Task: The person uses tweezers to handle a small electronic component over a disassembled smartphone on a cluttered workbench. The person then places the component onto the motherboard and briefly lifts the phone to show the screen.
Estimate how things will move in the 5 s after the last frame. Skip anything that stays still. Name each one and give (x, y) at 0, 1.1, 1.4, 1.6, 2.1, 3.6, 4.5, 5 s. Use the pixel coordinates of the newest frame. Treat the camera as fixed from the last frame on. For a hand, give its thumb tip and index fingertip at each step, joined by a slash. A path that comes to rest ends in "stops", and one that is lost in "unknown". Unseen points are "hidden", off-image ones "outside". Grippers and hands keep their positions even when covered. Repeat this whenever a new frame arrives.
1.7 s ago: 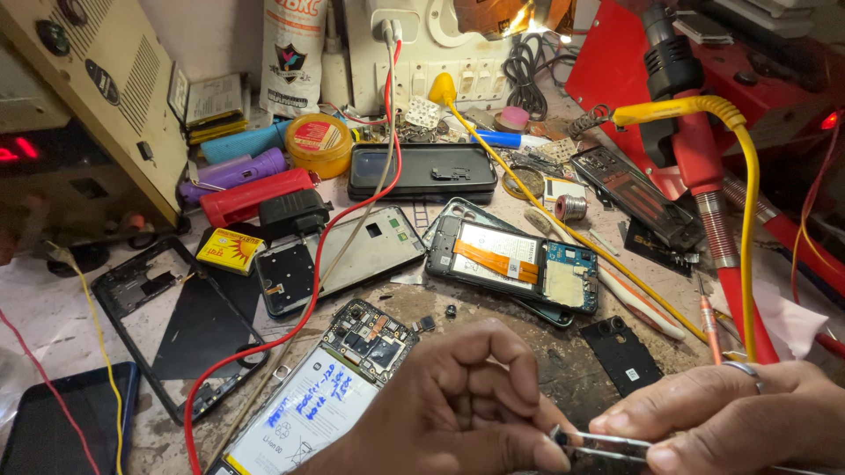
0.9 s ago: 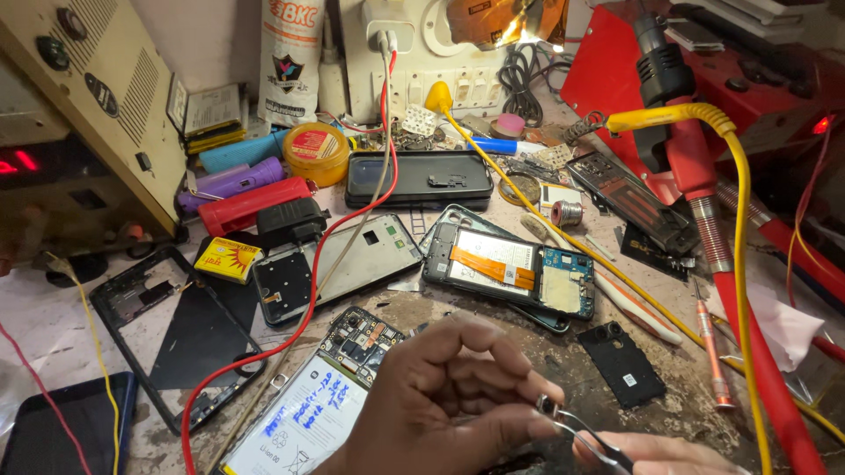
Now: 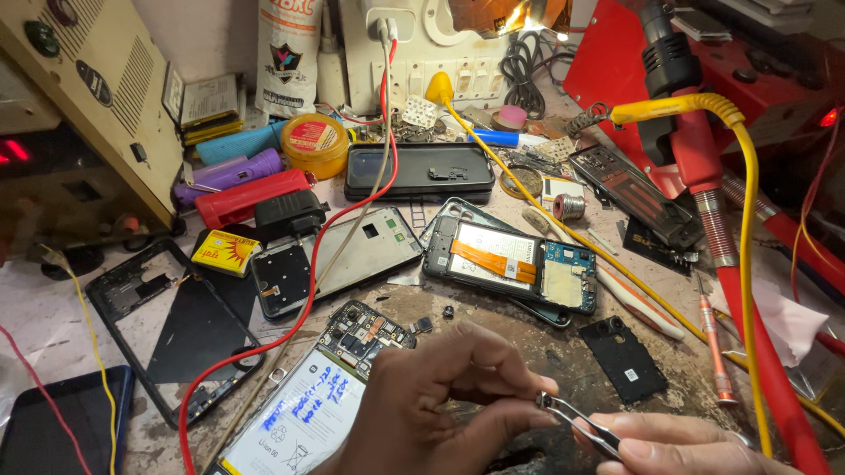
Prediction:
curved metal tweezers: (598, 437) outside (663, 420) (599, 431) (588, 425) (696, 459) (611, 438) (610, 437)
small camera module with flex connector: (543, 400) (562, 464) (541, 390) (535, 379) (532, 380) (567, 455) (544, 393) (541, 394)
left hand: (535, 406)/(513, 379) (541, 474)/(546, 414) (529, 410)/(528, 376) (525, 399)/(522, 349) (522, 396)/(516, 347) (546, 459)/(565, 405) (532, 411)/(541, 382) (532, 416)/(540, 382)
right hand: (635, 440)/(607, 435) outside (658, 434)/(675, 400) (595, 457)/(620, 420) (590, 457)/(616, 422) outside/(660, 461) (651, 437)/(628, 407) (663, 468)/(631, 431)

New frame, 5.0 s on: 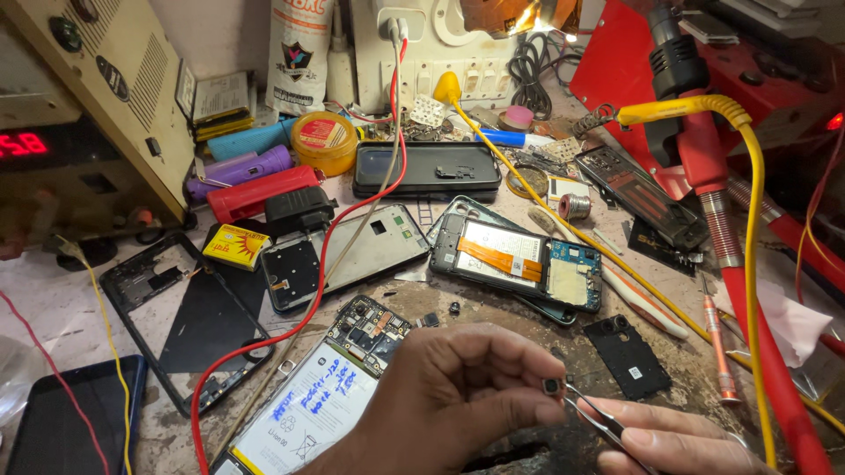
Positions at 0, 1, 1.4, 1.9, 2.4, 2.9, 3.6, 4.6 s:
curved metal tweezers: (615, 433) (609, 425) (607, 430) (605, 428) (612, 429) (618, 430) (610, 437) outside
small camera module with flex connector: (552, 387) (544, 381) (540, 380) (534, 381) (534, 383) (542, 389) (545, 396) (570, 473)
left hand: (543, 408)/(551, 375) (536, 398)/(541, 375) (536, 397)/(537, 376) (530, 399)/(529, 329) (531, 392)/(506, 331) (536, 398)/(497, 352) (536, 403)/(499, 377) (551, 466)/(508, 406)
right hand: (667, 463)/(636, 427) (609, 440)/(634, 411) (587, 429)/(613, 410) (583, 420)/(599, 406) (586, 425)/(598, 410) (600, 434)/(620, 419) (595, 448)/(616, 429) outside

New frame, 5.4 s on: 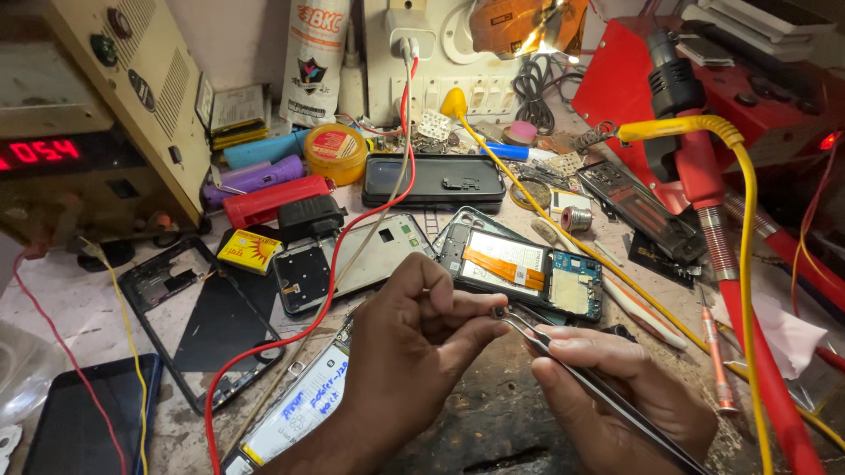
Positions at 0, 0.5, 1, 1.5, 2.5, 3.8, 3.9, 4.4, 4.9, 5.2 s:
curved metal tweezers: (590, 383) (589, 391) (580, 393) (585, 393) (632, 393) (693, 386) (668, 407) (601, 419) (596, 415) (612, 418)
small camera module with flex connector: (499, 314) (506, 323) (500, 318) (503, 319) (515, 340) (546, 381) (541, 372) (538, 363) (530, 362) (536, 366)
left hand: (492, 321)/(448, 309) (501, 335)/(453, 334) (497, 328)/(456, 334) (501, 327)/(466, 338) (512, 350)/(460, 352) (526, 383)/(518, 349) (522, 376)/(508, 343) (524, 376)/(495, 337) (524, 377)/(488, 338) (530, 376)/(488, 349)
right hand: (548, 367)/(565, 352) (550, 371)/(565, 356) (547, 369)/(560, 359) (546, 365)/(556, 358) (569, 386)/(588, 369) (666, 389)/(683, 361) (638, 407)/(651, 385) (590, 427)/(615, 407) (576, 418)/(607, 400) (591, 426)/(607, 405)

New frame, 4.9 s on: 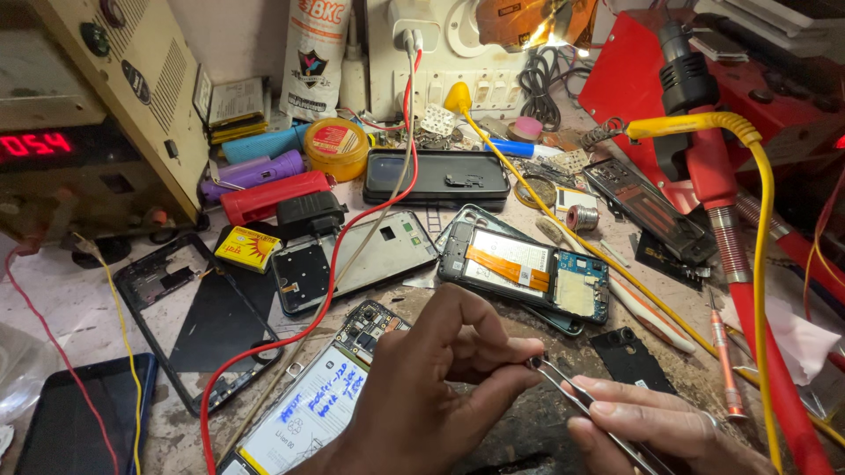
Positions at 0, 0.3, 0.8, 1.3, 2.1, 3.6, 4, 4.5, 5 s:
curved metal tweezers: (602, 417) (619, 421) (682, 437) (702, 447) (598, 424) (656, 449) (667, 448) (691, 424) (707, 411)
small camera module with flex connector: (535, 363) (541, 368) (557, 412) (565, 459) (539, 367) (557, 416) (552, 424) (549, 394) (556, 388)
left hand: (529, 378)/(492, 337) (535, 378)/(491, 349) (537, 409)/(507, 370) (544, 440)/(533, 392) (527, 379)/(487, 342) (534, 407)/(501, 382) (536, 409)/(541, 388) (537, 383)/(550, 377) (535, 382)/(543, 371)
right hand: (581, 420)/(613, 402) (597, 428)/(614, 407) (654, 442)/(662, 428) outside/(677, 463) (586, 437)/(622, 417) outside/(653, 449) (677, 474)/(662, 445) (653, 441)/(657, 414) (583, 404)/(630, 388)

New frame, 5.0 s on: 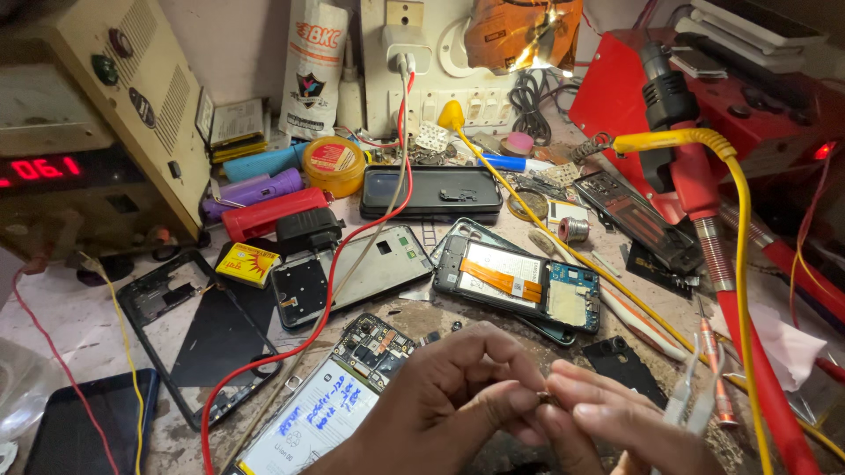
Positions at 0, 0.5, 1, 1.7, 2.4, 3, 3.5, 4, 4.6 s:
curved metal tweezers: (687, 416) (706, 453) (683, 407) (663, 401) (678, 401) (660, 416) (658, 384) (671, 392) (683, 400)
small camera module with flex connector: (543, 396) (541, 398) (542, 404) (547, 407) (541, 397) (544, 418) (542, 427) (546, 424) (550, 436)
tiny black camera lens piece: hidden hidden hidden hidden (610, 401) (648, 415) (593, 439) stops
left hand: (523, 391)/(530, 380) (523, 412)/(515, 372) (518, 412)/(532, 383) (524, 415)/(530, 401) (520, 397)/(530, 379) (525, 411)/(535, 393) (521, 406)/(535, 394) (523, 413)/(534, 388) (529, 429)/(527, 406)
right hand: (571, 413)/(614, 395) (559, 455)/(604, 454) (576, 430)/(614, 404) (567, 427)/(602, 412) (628, 415)/(659, 395) (659, 425)/(666, 403) (669, 442)/(646, 424) unknown

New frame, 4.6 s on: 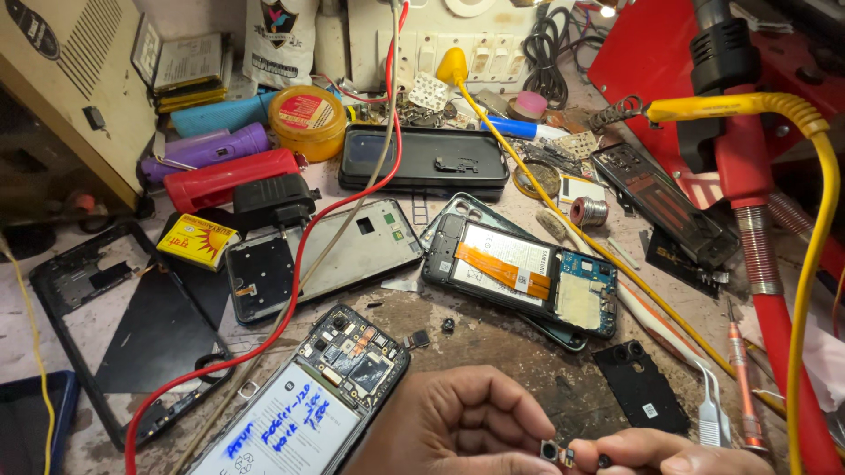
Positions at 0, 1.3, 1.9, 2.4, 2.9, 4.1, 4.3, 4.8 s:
curved metal tweezers: (713, 420) (719, 471) (707, 457) (696, 445) (686, 435) (689, 420) (692, 409) (660, 423)
small camera module with flex connector: (554, 453) (522, 409) stops
tiny black camera lens piece: (603, 460) (597, 438) (589, 442) (580, 447) (572, 447) (579, 445) (585, 438) (549, 447)
opened smartphone with blue writing on its white battery: (304, 405) (304, 405) (317, 423) (336, 421) outside outside outside outside
left hand: (538, 467)/(536, 432) (531, 461)/(533, 403) (329, 358)/(324, 330) (378, 459)/(308, 326) (387, 438)/(372, 386) (359, 372)/(358, 363) (360, 379)/(359, 370) (349, 394)/(362, 388)
right hand: (677, 463)/(612, 447) (609, 450)/(666, 447) (606, 457)/(649, 441) (596, 458)/(637, 438) (587, 474)/(634, 445) outside/(638, 447) (653, 450)/(628, 429) (568, 455)/(617, 436)

